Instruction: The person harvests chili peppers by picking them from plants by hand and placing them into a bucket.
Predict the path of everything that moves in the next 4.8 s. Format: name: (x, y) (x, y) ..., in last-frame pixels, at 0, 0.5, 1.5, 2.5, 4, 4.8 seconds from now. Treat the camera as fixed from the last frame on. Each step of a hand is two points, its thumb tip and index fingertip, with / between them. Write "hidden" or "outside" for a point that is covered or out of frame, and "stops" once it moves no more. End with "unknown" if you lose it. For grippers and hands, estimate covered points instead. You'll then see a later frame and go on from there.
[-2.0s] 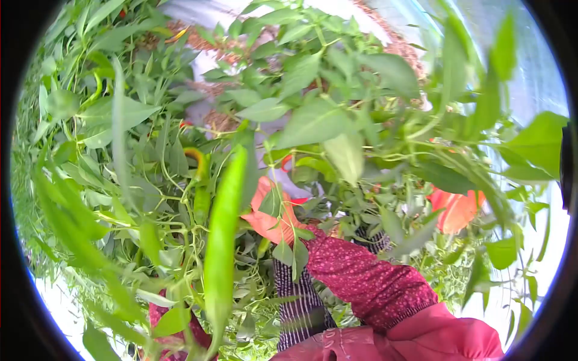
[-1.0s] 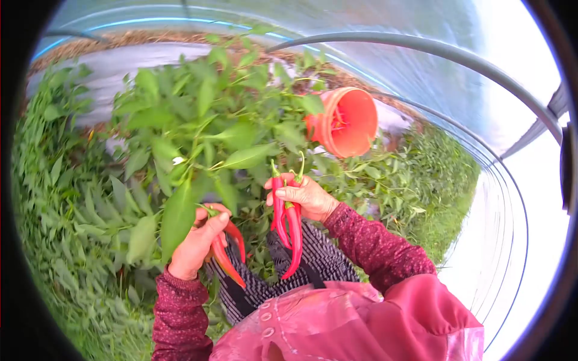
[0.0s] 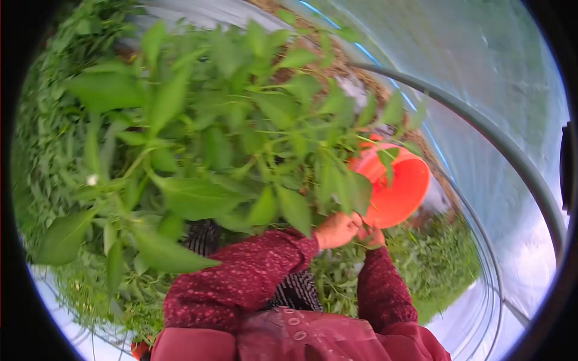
orange plastic bucket: (388, 185) (397, 182) hidden (173, 45) (191, 42) (191, 42)
slim red-orange chili pepper: hidden hidden hidden (106, 231) (108, 210) (113, 151)
left hand: (355, 226)/(357, 223) (363, 198)/(370, 181) (255, 257)/(255, 247) (118, 251)/(106, 238) (101, 214)/(99, 210) (85, 172)/(84, 168)
right hand: (376, 221)/(367, 219) (376, 201)/(374, 195) unknown

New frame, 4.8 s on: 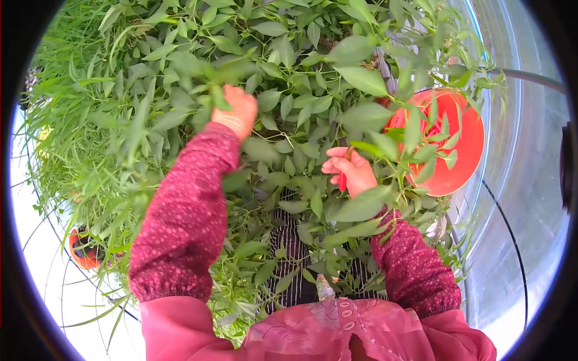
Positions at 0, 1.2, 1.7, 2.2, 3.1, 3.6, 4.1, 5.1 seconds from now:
slim red-orange chili pepper: (343, 174) hidden (288, 148) (276, 136) (238, 187) (238, 183) (243, 186) (243, 187)
red chili pepper: hidden (258, 104) (267, 149) (277, 155) (241, 194) (241, 190) (247, 191) (246, 193)
left hand: (244, 113)/(242, 104) (252, 123)/(251, 121) (260, 156)/(255, 153) (212, 178)/(207, 175) (214, 171)/(212, 167) (197, 143)/(202, 136) (218, 172)/(218, 168) (236, 186)/(233, 177)
right hand: (337, 158)/(332, 150) (244, 173)/(238, 158) (275, 140)/(275, 132) (265, 142)/(260, 128) (249, 187)/(236, 183) (246, 185)/(231, 180) (253, 186)/(232, 182) (253, 189)/(231, 187)

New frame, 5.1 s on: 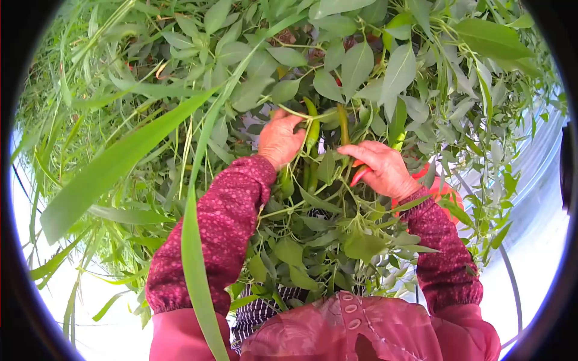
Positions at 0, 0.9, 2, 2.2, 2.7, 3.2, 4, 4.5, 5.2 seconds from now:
slim red-orange chili pepper: (358, 163) (346, 160) (455, 151) (451, 162) (454, 165) (445, 171) (452, 194) hidden hidden
red chili pepper: (359, 175) (350, 172) (452, 171) (449, 177) (453, 178) (443, 185) (451, 202) (362, 224) hidden
left hand: (301, 132)/(303, 117) (226, 110)/(222, 106) (478, 114)/(472, 105) (386, 23)/(397, 13) outside (465, 121)/(474, 117) (384, 74)/(381, 72) (385, 73)/(388, 78) (373, 69)/(378, 73)
right hand: (361, 172)/(345, 151) (357, 169)/(345, 147) (465, 148)/(460, 133) (462, 158)/(458, 148) (467, 163)/(464, 155) (455, 165)/(451, 158) (456, 195)/(452, 183) (364, 228)/(368, 217) (378, 222)/(378, 225)

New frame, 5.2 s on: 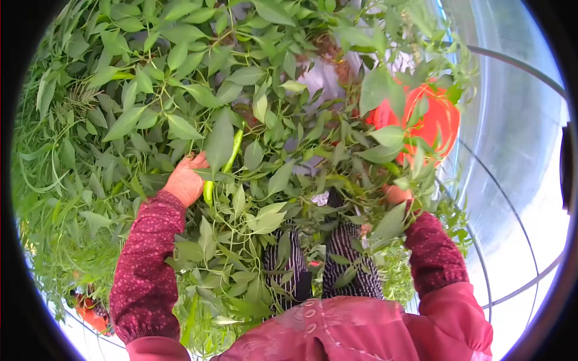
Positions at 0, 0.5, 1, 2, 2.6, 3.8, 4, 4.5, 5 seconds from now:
slim red-orange chili pepper: hidden hidden hidden hidden (374, 49) (373, 50) (377, 47) outside (468, 37)
red chili pepper: hidden hidden hidden (384, 23) (373, 56) (373, 56) (378, 53) (416, 1) (463, 39)
plump red chili pepper: hidden hidden hidden hidden outside (331, 12) (323, 6) outside (445, 48)
left hand: (203, 179)/(212, 168) (201, 179)/(211, 163) (217, 178)/(230, 164) (238, 19)/(239, 14) outside outside outside outside outside
right hand: (380, 190)/(385, 189) (372, 204)/(371, 201) (406, 128)/(392, 111) outside (375, 55)/(372, 53) (371, 52)/(365, 51) (376, 49)/(368, 46) outside (470, 33)/(455, 29)

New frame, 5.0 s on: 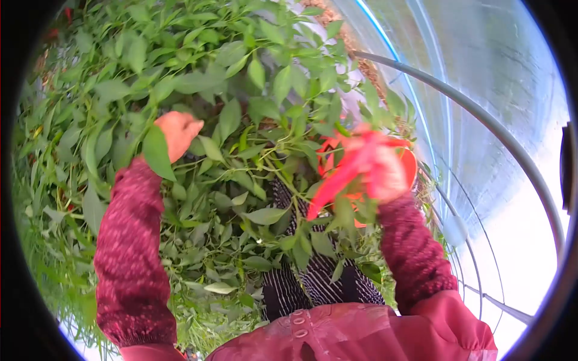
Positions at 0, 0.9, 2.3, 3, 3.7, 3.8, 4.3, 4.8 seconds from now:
small red-orange chili pepper: hidden hidden (140, 221) (139, 224) (139, 237) (139, 239) (139, 253) (243, 238)
left hand: (201, 130)/(192, 127) (170, 286)/(164, 281) (139, 238)/(133, 230) (137, 237)/(129, 225) (126, 245)/(122, 236) (126, 255)/(122, 245) (147, 266)/(146, 261) (258, 257)/(256, 237)
right hand: (373, 147)/(358, 129) (402, 166)/(398, 163) (256, 215)/(251, 208) (257, 213)/(252, 207) (256, 220)/(249, 216) (257, 223)/(250, 218) (395, 210)/(387, 211) (388, 205)/(387, 205)

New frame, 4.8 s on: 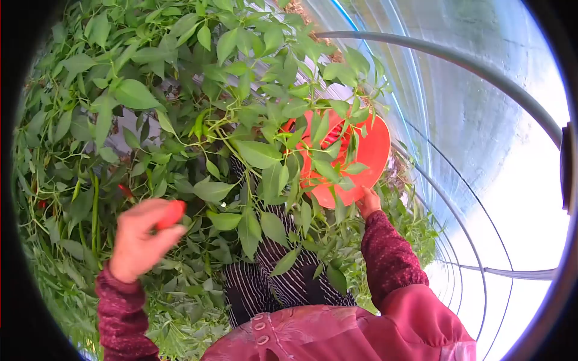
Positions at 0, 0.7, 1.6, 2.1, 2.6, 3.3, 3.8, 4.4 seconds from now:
orange plastic bucket: (341, 155) (338, 137) (362, 120) (350, 115) hidden hidden hidden hidden
left hand: (183, 235)/(181, 213) (190, 162)/(188, 152) (119, 263)/(115, 253) (131, 271)/(123, 257) (97, 284)/(99, 269) unknown
right hand: (365, 187)/(363, 187) (356, 179)/(354, 174) (423, 169)/(418, 158) (455, 153)/(445, 141) unknown

